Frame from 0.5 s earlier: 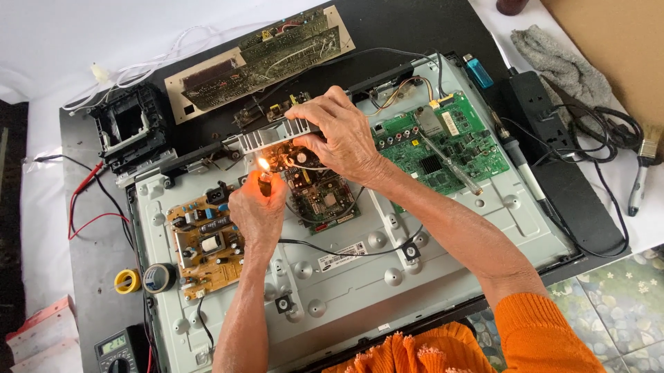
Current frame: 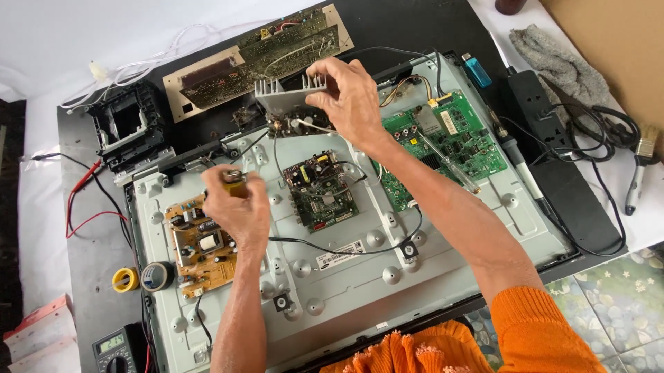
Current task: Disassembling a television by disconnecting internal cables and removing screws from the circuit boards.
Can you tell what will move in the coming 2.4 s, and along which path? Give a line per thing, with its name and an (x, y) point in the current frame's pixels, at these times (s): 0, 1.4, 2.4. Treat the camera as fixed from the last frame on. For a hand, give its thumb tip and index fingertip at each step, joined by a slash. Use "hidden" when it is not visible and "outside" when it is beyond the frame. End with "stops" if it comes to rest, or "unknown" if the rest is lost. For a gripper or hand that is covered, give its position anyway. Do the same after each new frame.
yellow cigarette lighter: (234, 183) (245, 184) (94, 299)
circuit board with finned aluminum heatsink: (294, 107) (280, 148) (280, 148)
left hand: (244, 174)/(236, 172) (244, 178)/(248, 175) (105, 295)/(100, 287)
right hand: (308, 97)/(311, 76) (318, 130)/(304, 100) (479, 228)/(483, 222)

